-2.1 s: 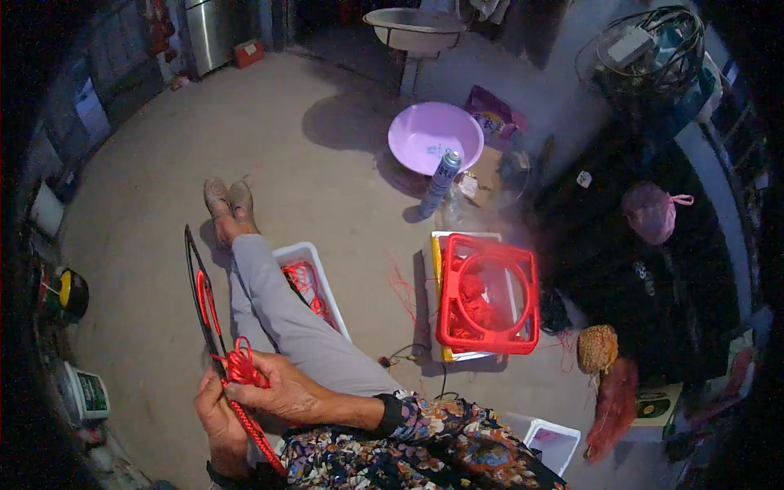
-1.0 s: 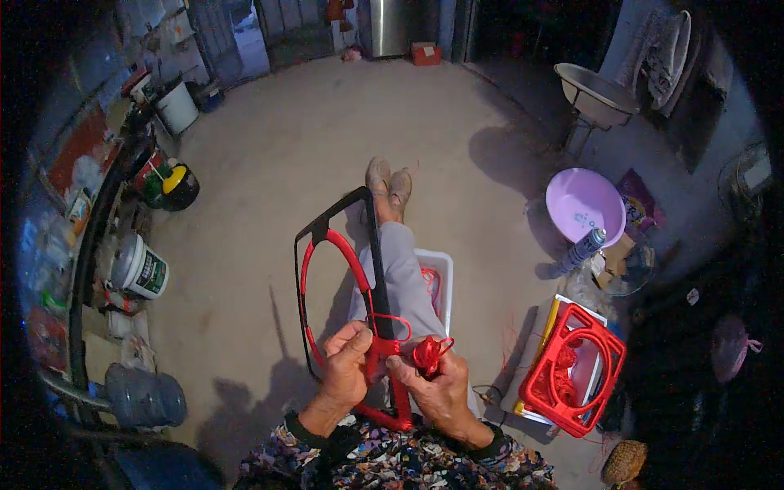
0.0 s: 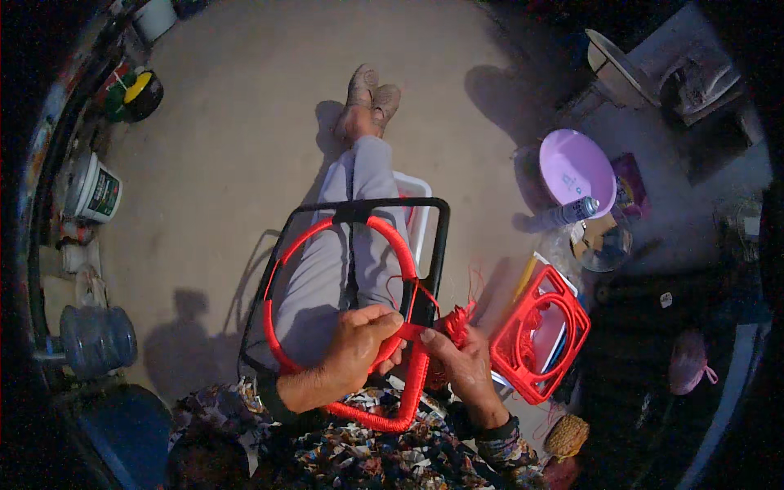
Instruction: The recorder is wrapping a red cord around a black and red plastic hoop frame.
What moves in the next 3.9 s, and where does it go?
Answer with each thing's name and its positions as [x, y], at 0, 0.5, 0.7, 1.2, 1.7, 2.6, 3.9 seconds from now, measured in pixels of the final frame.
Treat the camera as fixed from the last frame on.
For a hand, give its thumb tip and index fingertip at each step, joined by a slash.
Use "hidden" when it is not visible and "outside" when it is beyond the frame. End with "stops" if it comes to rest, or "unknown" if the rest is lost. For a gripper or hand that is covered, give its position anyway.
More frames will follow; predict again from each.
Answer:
black and red hoop frame: [345, 304] [323, 274] [328, 274] [325, 281] [328, 280] [325, 273] [319, 295]
bundle of red cord: [452, 330] [452, 329] [450, 346] [469, 342] [453, 304] [331, 248] [429, 159]
left hand: [398, 316]/[402, 328] [385, 317]/[386, 329] [389, 332]/[388, 341] [383, 321]/[384, 328] [385, 321]/[384, 329] [399, 324]/[398, 333] [385, 314]/[386, 321]
right hand: [428, 334]/[429, 341] [416, 337]/[421, 339] [415, 350]/[424, 353] [467, 326]/[457, 326] [441, 303]/[435, 294] [338, 265]/[343, 248] [453, 129]/[430, 132]

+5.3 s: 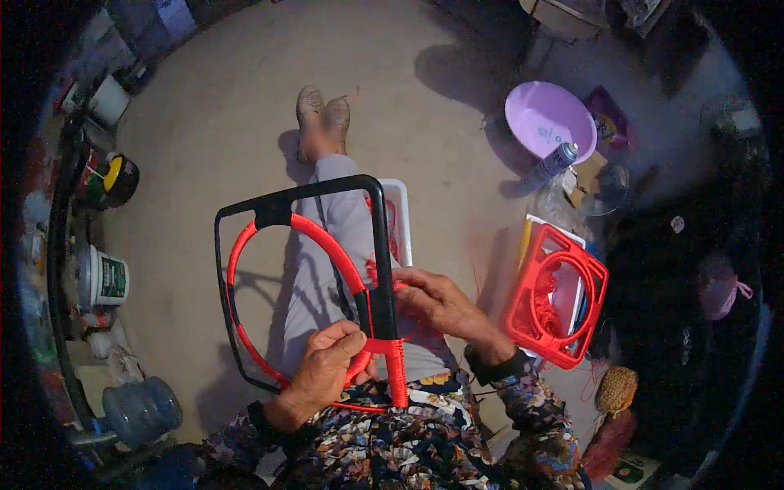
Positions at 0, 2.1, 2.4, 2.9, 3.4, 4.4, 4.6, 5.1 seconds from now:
bundle of red cord: [382, 274] [392, 296] [344, 292] [405, 261] [393, 275] [459, 292] [472, 349] [518, 305]
left hand: [357, 331]/[365, 340] [362, 337]/[368, 341] [367, 332]/[371, 328] [357, 320]/[361, 311] [373, 327]/[383, 327] [370, 331]/[375, 305] [367, 333]/[372, 305] [373, 333]/[387, 320]
right hand: [404, 286]/[392, 275] [406, 295]/[392, 289] [395, 301]/[380, 275] [365, 334]/[344, 313] [433, 320]/[433, 308] [509, 295]/[501, 290] [548, 275]/[528, 289] [505, 324]/[501, 314]

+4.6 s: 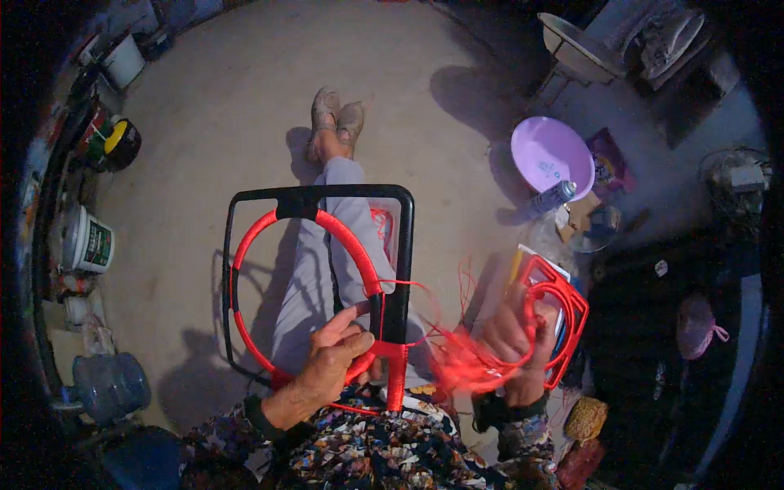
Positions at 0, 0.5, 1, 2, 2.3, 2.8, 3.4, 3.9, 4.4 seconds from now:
bundle of red cord: [472, 361] [510, 328] [454, 365] [463, 367] [445, 386] [440, 395] [453, 364] [488, 307] [397, 285]
left hand: [372, 337]/[376, 311] [376, 338]/[388, 327] [373, 335]/[384, 333] [377, 333]/[383, 341] [390, 344]/[391, 343] [399, 356]/[401, 349] [387, 333]/[388, 341] [372, 334]/[379, 338] [369, 333]/[376, 343]
right hand: [548, 302]/[529, 312] [496, 344]/[493, 334] [436, 369]/[439, 376] [458, 357]/[454, 364] [418, 396]/[422, 395] [413, 409]/[416, 407] [452, 348]/[444, 347] [483, 292]/[472, 286] [412, 304]/[406, 294]

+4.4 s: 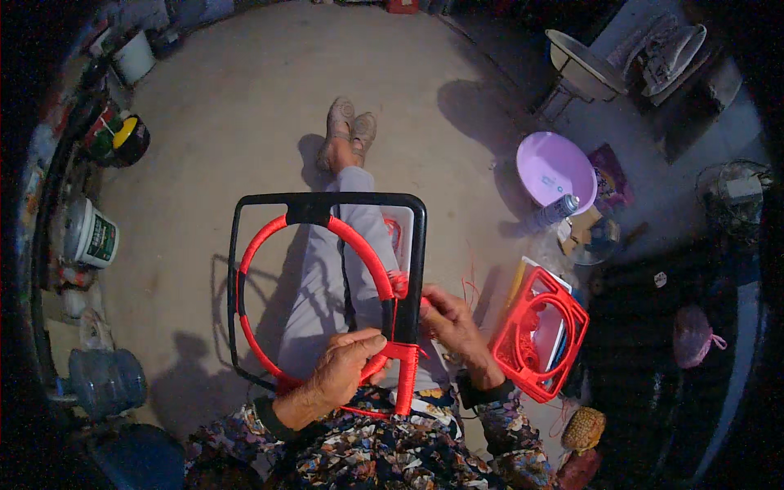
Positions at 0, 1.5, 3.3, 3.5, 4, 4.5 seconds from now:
bundle of red cord: [407, 292] [375, 319] [372, 318] [374, 320] [414, 336] [485, 344]
left hand: [380, 337]/[387, 347] [381, 341]/[391, 340] [385, 338]/[393, 340] [388, 342]/[399, 342] [389, 339]/[380, 306] [390, 338]/[396, 324]
right hand: [421, 310]/[415, 300] [387, 328]/[388, 300] [420, 342]/[403, 317] [389, 327]/[376, 301] [452, 320]/[445, 329] [483, 328]/[483, 317]

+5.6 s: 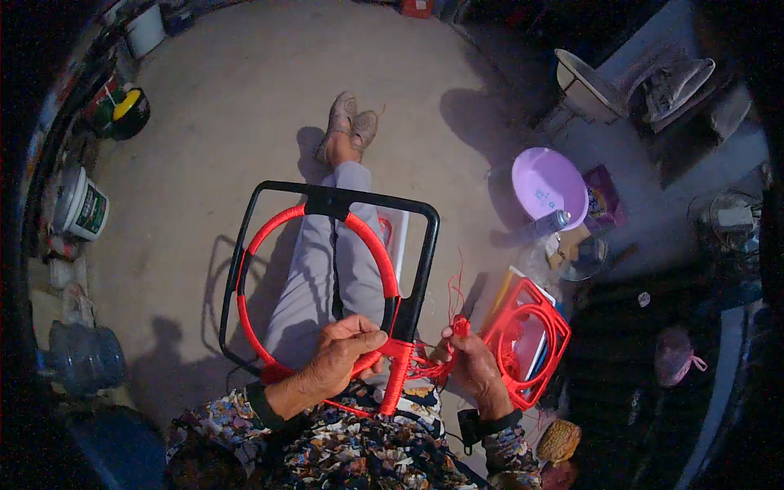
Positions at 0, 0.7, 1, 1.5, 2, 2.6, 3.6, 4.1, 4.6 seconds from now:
bundle of red cord: [448, 345] [553, 335] [413, 290] [421, 288] [421, 282] [382, 267] [417, 305] [451, 347] [528, 341]
left hand: [379, 333]/[377, 335] [378, 332]/[377, 335] [377, 329]/[378, 331] [367, 343]/[370, 313] [372, 339]/[375, 319] [377, 331]/[381, 320] [372, 328]/[372, 326] [369, 327]/[371, 328] [376, 330]/[385, 321]
right hand: [461, 331]/[446, 328] [575, 316]/[565, 315] [439, 310]/[428, 273] [369, 321]/[368, 308] [374, 320]/[371, 306] [451, 339]/[449, 341] [426, 314]/[420, 312] [517, 298]/[496, 313] [518, 337]/[523, 325]

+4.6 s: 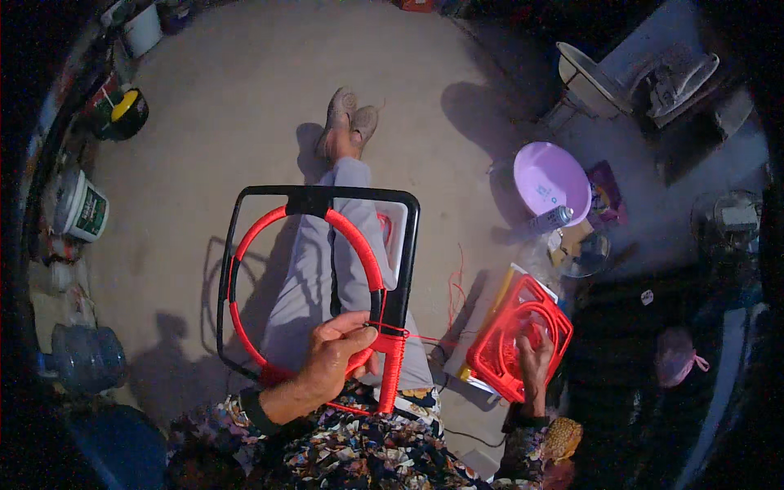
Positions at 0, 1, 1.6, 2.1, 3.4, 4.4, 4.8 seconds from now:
bundle of red cord: [529, 341] [441, 360] [430, 343] [455, 340] [351, 313] [367, 296] [494, 349]
left hand: [373, 331]/[383, 322] [380, 333]/[384, 339] [376, 335]/[382, 343] [373, 327]/[378, 335] [367, 327]/[372, 344] [366, 340]/[376, 317] [369, 329]/[369, 306]
right hand: [519, 337]/[524, 324] [431, 362]/[431, 374] [409, 345]/[411, 352] [462, 329]/[454, 317] [428, 337]/[419, 327] [366, 314]/[372, 297] [485, 340]/[494, 327]

